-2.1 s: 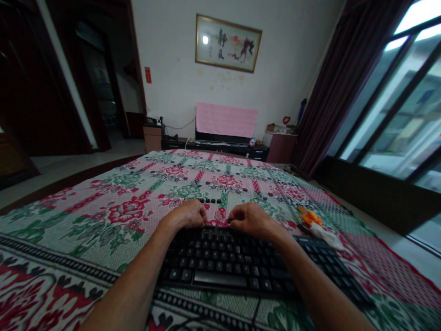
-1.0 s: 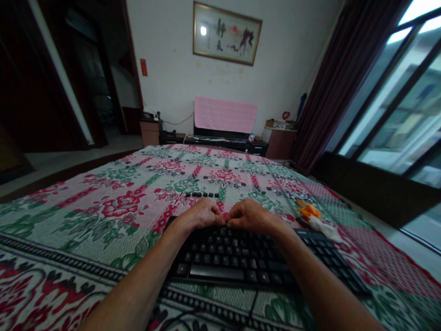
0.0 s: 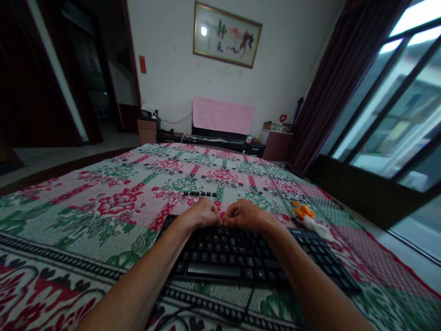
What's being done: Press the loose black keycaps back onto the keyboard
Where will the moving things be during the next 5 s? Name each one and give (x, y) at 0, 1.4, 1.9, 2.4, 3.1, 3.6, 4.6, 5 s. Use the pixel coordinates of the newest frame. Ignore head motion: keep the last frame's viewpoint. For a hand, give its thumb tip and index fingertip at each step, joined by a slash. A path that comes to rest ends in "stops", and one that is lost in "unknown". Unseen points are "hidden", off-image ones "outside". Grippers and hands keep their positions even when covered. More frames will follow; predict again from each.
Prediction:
left hand: (220, 223)/(216, 225) (216, 218)/(211, 225) (216, 218)/(211, 224) (215, 219)/(208, 225) (215, 216)/(210, 223) (217, 217)/(212, 224) (216, 214)/(213, 221) (216, 214)/(216, 220)
right hand: (229, 224)/(229, 226) (230, 224)/(229, 226) (230, 225)/(227, 226) (232, 223)/(228, 223) (231, 221)/(228, 222) (231, 222)/(231, 223) (236, 216)/(231, 217) (233, 220)/(229, 219)

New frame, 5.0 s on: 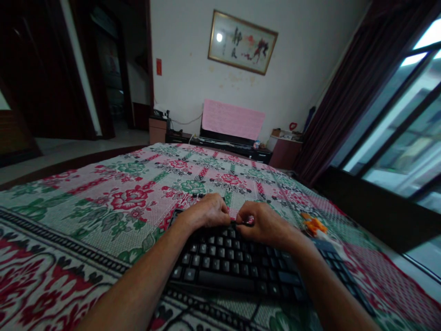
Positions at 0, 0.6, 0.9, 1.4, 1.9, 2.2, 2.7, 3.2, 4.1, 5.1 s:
left hand: (227, 219)/(225, 225) (228, 218)/(229, 223) (230, 219)/(228, 225) (231, 221)/(229, 226) (236, 227)/(230, 228) (236, 227)/(230, 229) (234, 228)/(230, 229) (231, 230)/(230, 228) (229, 227)/(231, 229) (228, 226)/(229, 229)

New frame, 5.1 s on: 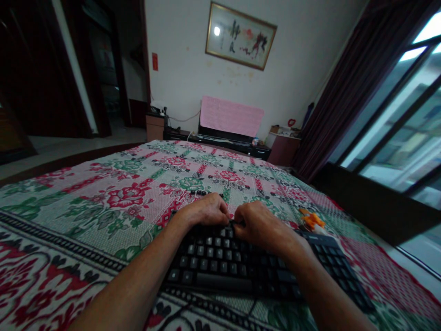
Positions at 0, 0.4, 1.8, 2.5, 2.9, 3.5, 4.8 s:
left hand: (226, 223)/(228, 226) (227, 223)/(228, 225) (229, 218)/(226, 221) (212, 219)/(211, 220) stops
right hand: (237, 226)/(240, 229) (241, 225)/(239, 228) (241, 216)/(233, 217) (241, 222)/(234, 223) (239, 228)/(235, 231) (235, 228)/(235, 231) (227, 196)/(222, 190)

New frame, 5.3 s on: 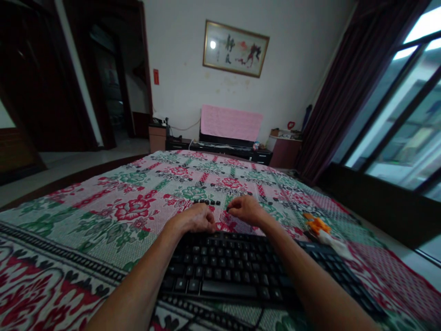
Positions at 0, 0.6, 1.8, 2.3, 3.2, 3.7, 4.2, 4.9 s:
black keycap: (227, 209) (227, 233) (225, 234) (225, 236) (223, 235) (224, 236) (227, 233) (228, 231)
right hand: (232, 212)/(228, 212) (234, 236)/(235, 241) (233, 234)/(231, 238) (233, 235)/(230, 239) (234, 236)/(231, 237) (235, 238)/(230, 237) (237, 234)/(234, 237) (238, 233)/(236, 234)

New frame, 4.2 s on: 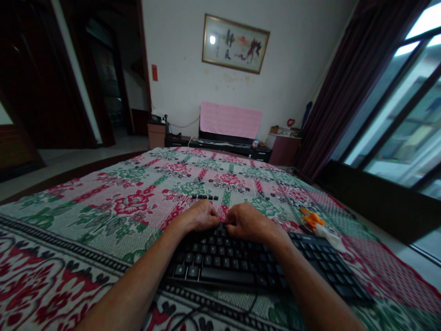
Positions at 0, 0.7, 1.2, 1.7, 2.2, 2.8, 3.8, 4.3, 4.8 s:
left hand: (217, 222)/(212, 229) (216, 219)/(212, 226) (222, 223)/(217, 230) (222, 229)/(218, 233) (226, 228)/(218, 232) (228, 230)/(218, 230) (212, 229)/(212, 234) (211, 229)/(211, 234) (197, 222)/(200, 222)
right hand: (233, 227)/(230, 230) (235, 226)/(232, 227) (234, 228)/(230, 228) (236, 229)/(229, 229) (233, 230)/(229, 228) (232, 230)/(227, 227) (231, 231)/(227, 233) (232, 231)/(228, 234) (221, 199)/(218, 194)

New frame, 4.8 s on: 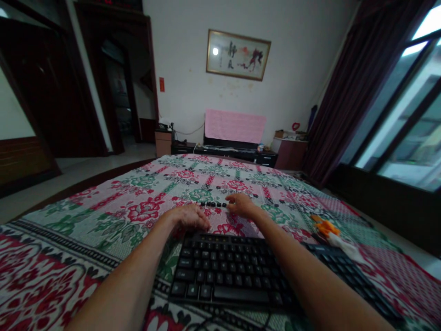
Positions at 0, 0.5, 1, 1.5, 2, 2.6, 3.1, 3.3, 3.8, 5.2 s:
black keycap: (225, 205) (227, 212) (225, 237) stops
left hand: (207, 230)/(209, 230) (202, 238)/(205, 238) (204, 237)/(206, 238) (225, 240)/(218, 240) (224, 238)/(217, 239) (223, 237)/(218, 239) (223, 237)/(220, 239) (224, 236)/(221, 237) (222, 238)/(219, 241) (222, 237)/(220, 237)
right hand: (230, 206)/(226, 201) (230, 215)/(227, 215) (231, 241)/(229, 240) (229, 242)/(228, 238) (231, 244)/(228, 239) (231, 236)/(236, 243) (232, 239)/(229, 240) (234, 241)/(231, 242) (234, 239)/(237, 244) (232, 239)/(229, 240)

